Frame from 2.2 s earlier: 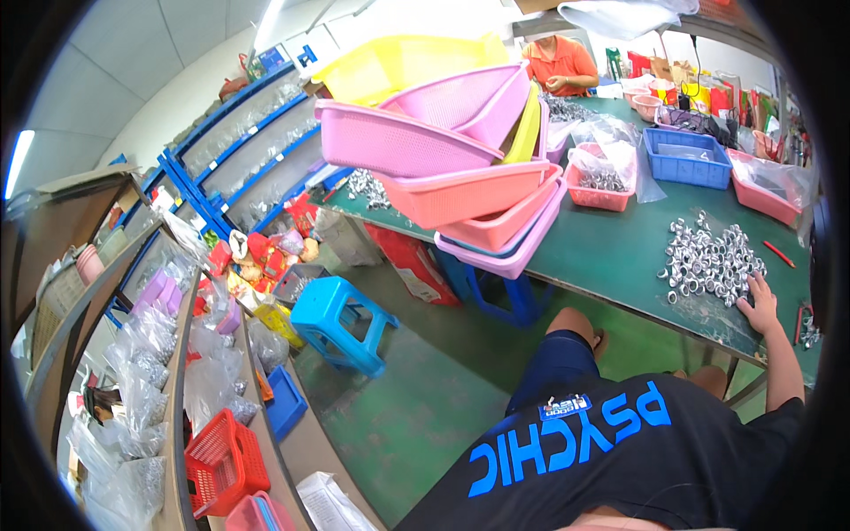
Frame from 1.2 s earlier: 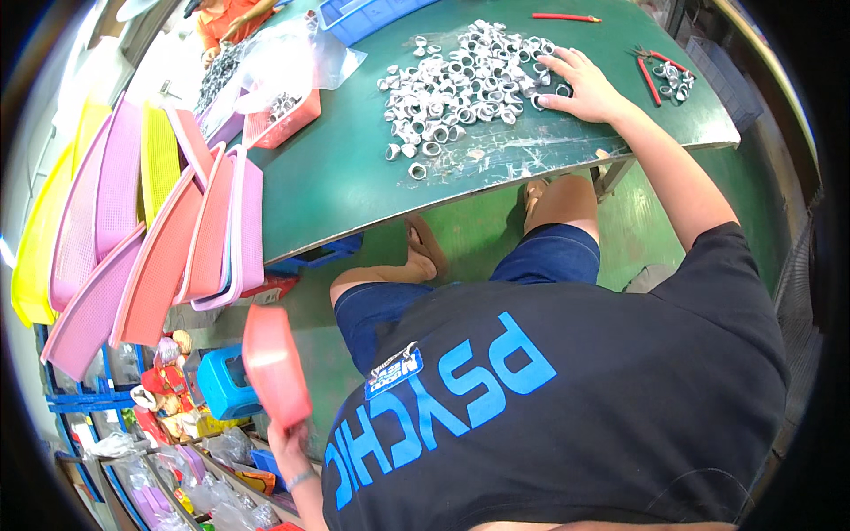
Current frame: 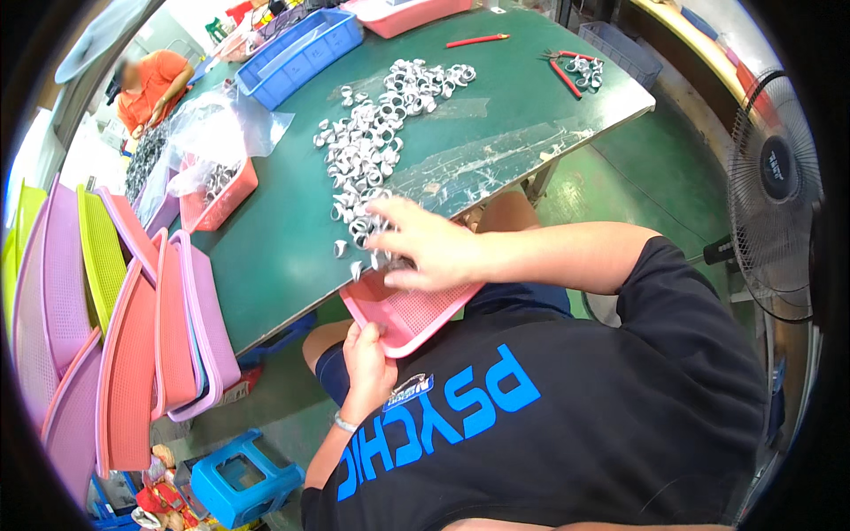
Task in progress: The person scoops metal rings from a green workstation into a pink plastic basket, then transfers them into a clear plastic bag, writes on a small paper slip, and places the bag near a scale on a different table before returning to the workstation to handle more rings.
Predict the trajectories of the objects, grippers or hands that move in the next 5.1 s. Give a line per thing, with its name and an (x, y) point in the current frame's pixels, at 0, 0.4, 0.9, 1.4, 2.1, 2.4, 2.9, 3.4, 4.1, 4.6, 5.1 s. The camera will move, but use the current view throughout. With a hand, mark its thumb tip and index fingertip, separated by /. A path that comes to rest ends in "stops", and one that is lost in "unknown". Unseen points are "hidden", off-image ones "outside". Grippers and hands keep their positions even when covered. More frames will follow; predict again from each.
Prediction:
pink plastic basket: (409, 305) (416, 292) (415, 291) (414, 287) (409, 294) (403, 299) (399, 299) (397, 295) (397, 313) (392, 311) (382, 313)
pile of silver metal rings: (372, 146) (374, 150) (371, 157) (362, 177) (351, 160) (351, 170) (351, 176) (351, 211) (361, 280) (365, 266) (362, 272)
left hand: (381, 326)/(377, 311) (378, 336)/(376, 324) (378, 331)/(376, 320) (384, 326)/(381, 316) (376, 338)/(372, 323) (369, 339)/(366, 326) (367, 337)/(363, 324) (370, 336)/(363, 323) (369, 347)/(363, 332) (365, 351)/(359, 338) (358, 352)/(353, 343)
right hand: (394, 277)/(370, 240) (425, 72)/(427, 47) (402, 110)/(396, 94) (378, 191)/(372, 168) (413, 100)/(416, 66) (394, 69)/(402, 50) (353, 119)/(353, 107) (338, 211)/(331, 193) (358, 270)/(343, 253) (326, 118)/(326, 95) (298, 205)/(290, 196)

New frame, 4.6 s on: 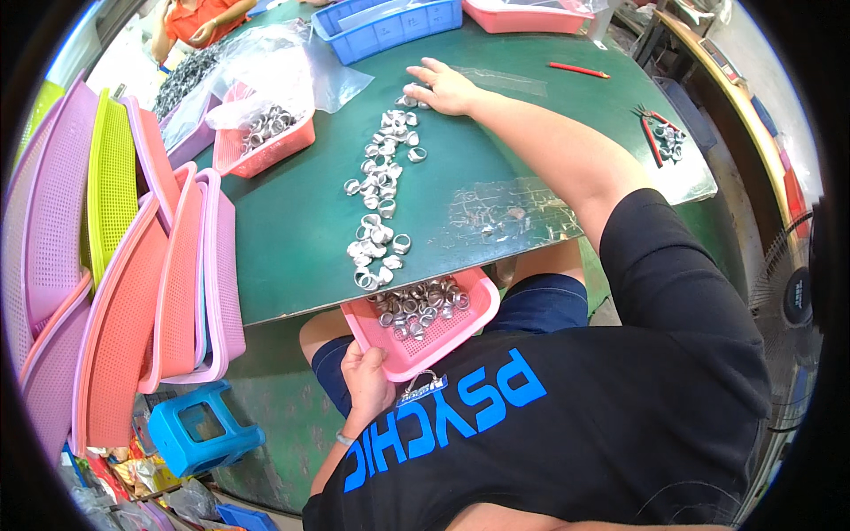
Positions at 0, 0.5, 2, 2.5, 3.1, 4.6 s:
pink plastic basket: (421, 316) (413, 317) (356, 370) (316, 443) (516, 163) (587, 147)
pile of silver metal rings: (398, 259) (398, 266) (356, 346) (302, 400) (519, 172) (592, 155)
left hand: (382, 350)/(380, 335) (376, 351)/(374, 340) (336, 430)/(327, 413) (307, 527)/(283, 490) (438, 115)/(440, 112) (448, 112)/(442, 116)
right hand: (405, 94)/(409, 69) (357, 180)/(347, 167) (360, 322)/(351, 306) (273, 314)/(290, 276) (584, 120)/(562, 122) (653, 204)/(660, 177)

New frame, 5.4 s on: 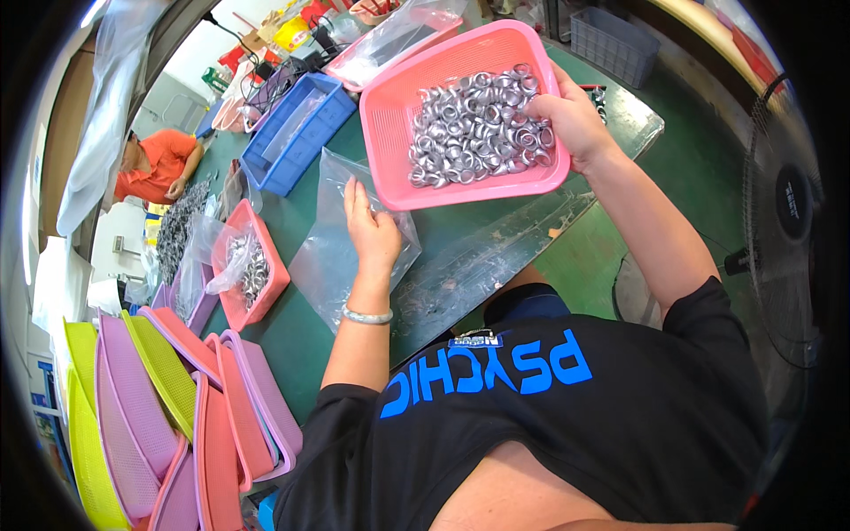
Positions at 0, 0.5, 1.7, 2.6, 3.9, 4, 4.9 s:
pink plastic basket: (465, 117) (421, 120) (312, 204) (336, 185) (278, 214) (279, 215) (247, 231)
pile of silver metal rings: (478, 129) (439, 138) (334, 231) (339, 225) (304, 271) (305, 272) (300, 301)
clear plastic bag: (348, 242) (334, 245) (311, 307) (324, 292) (317, 305) stops
left hand: (376, 213)/(369, 177) (384, 219)/(377, 178) (309, 264)/(272, 248) (280, 220)/(289, 215) (295, 284)/(294, 274) (295, 285)/(294, 275) (286, 286)/(285, 275)
right hand: (529, 107)/(520, 59) (469, 93)/(462, 49) (315, 172)/(299, 115) (347, 142)/(336, 84) (261, 191)/(252, 137) (261, 191)/(251, 136) (226, 203)/(198, 161)

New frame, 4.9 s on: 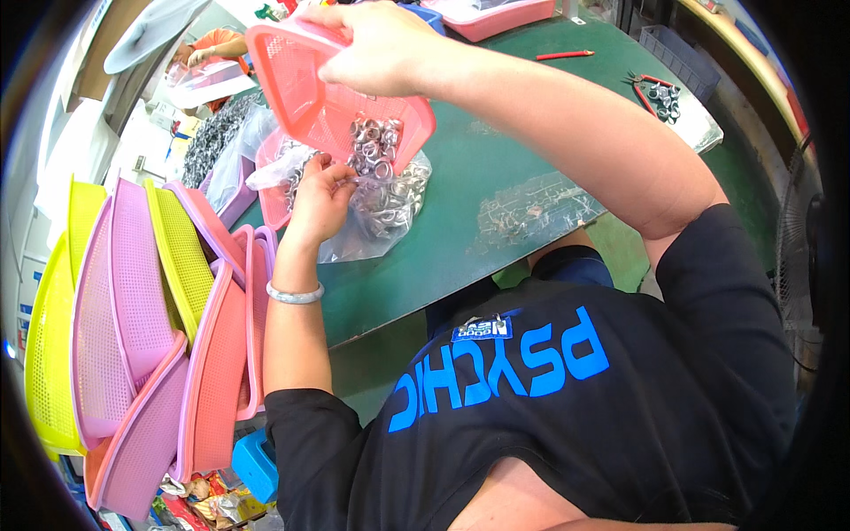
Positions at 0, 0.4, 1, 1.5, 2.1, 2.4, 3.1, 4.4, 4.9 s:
pink plastic basket: (339, 100) (315, 115) (299, 123) (525, 66) (502, 64) stops
pile of silver metal rings: (385, 183) (382, 195) (376, 205) (358, 207) (415, 137) stops
clear plastic bag: (376, 212) (375, 212) (363, 218) (332, 186) (367, 161) (374, 162) (384, 133) (400, 123) (400, 123)
red pencil: (564, 54) (564, 54) (564, 54) (568, 47) (570, 43) (570, 31) (567, 4) (593, 58) (634, 31)
left hand: (351, 183)/(352, 171) (342, 189)/(341, 178) (326, 194)/(324, 186) (266, 116)/(268, 106) (307, 165)/(312, 163) (320, 172)/(323, 170) (348, 80)/(333, 50) outside outside
right hand: (345, 48)/(319, 7) (327, 76)/(289, 34) (328, 67)/(266, 19) (569, 48)/(563, 50) (584, 37)/(577, 34) (563, 50)/(553, 47) (589, 21)/(580, 11) (603, 42)/(602, 37) (623, 11)/(619, 15)

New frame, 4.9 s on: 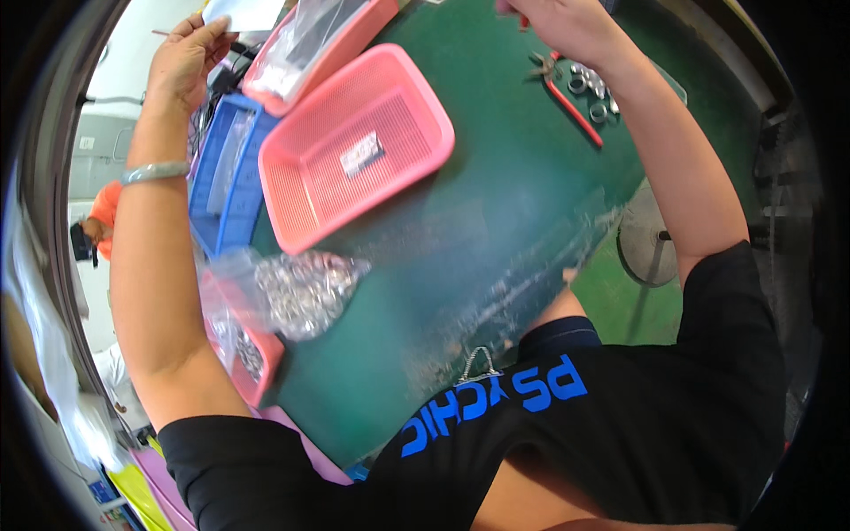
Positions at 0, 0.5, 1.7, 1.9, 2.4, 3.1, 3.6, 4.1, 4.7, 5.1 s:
clear plastic bag: (286, 289) (286, 289) (286, 289) (286, 289) (286, 289) (286, 289) (286, 289) (286, 289) (286, 289) (268, 283)
red pencil: (525, 20) (516, 235) (409, 291) (412, 289) (415, 290) (415, 285) (445, 274) (496, 109) (385, 51) (340, 50)
small white paper slip: (243, 12) (387, 294) (390, 290) (391, 290) (392, 290) (393, 289) (396, 285) (252, 336) (182, 288) (218, 264)
left hand: (222, 21)/(222, 16) (387, 315)/(382, 311) (380, 299)/(380, 307) (380, 298)/(380, 306) (380, 300)/(381, 306) (379, 302)/(379, 307) (381, 302)/(378, 309) (246, 359)/(242, 360) (162, 287)/(170, 293) (200, 262)/(209, 263)
right hand: outside (467, 219)/(471, 220) (388, 294)/(401, 286) (388, 293)/(403, 286) (391, 291)/(405, 281) (395, 284)/(407, 275) (405, 255)/(410, 250) (478, 83)/(473, 63) (413, 26)/(405, 27) (236, 243)/(217, 250)

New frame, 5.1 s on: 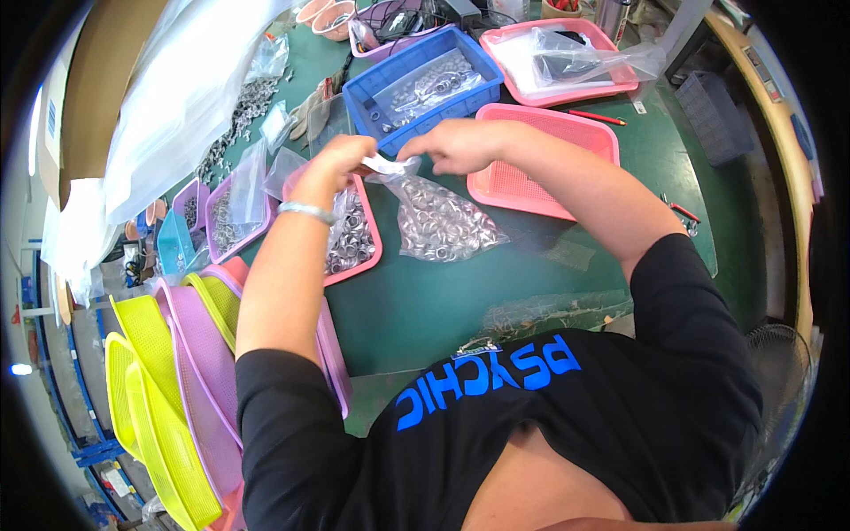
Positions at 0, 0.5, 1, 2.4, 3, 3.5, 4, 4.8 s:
pile of silver metal rings: (445, 226) (445, 231) (453, 356) (289, 501) (259, 502) (238, 489) (221, 477) hidden
clear plastic bag: (436, 212) (432, 215) (420, 365) (281, 507) (249, 502) (226, 486) (211, 472) (168, 412)
small white paper slip: (386, 165) (377, 267) (370, 404) hidden hidden hidden hidden hidden
left hand: (371, 151)/(374, 157) (401, 204)/(397, 199) (357, 396)/(354, 394) (257, 514)/(270, 512) (230, 505)/(232, 507) (210, 490)/(211, 492) (188, 464)/(189, 467) (151, 418)/(151, 418)
right hand: (446, 171)/(415, 160) (444, 201)/(435, 194) (415, 383)/(392, 405) (259, 514)/(258, 519) (238, 507)/(234, 506) (221, 499)/(220, 498) (196, 471)/(197, 472) (174, 393)/(172, 387)

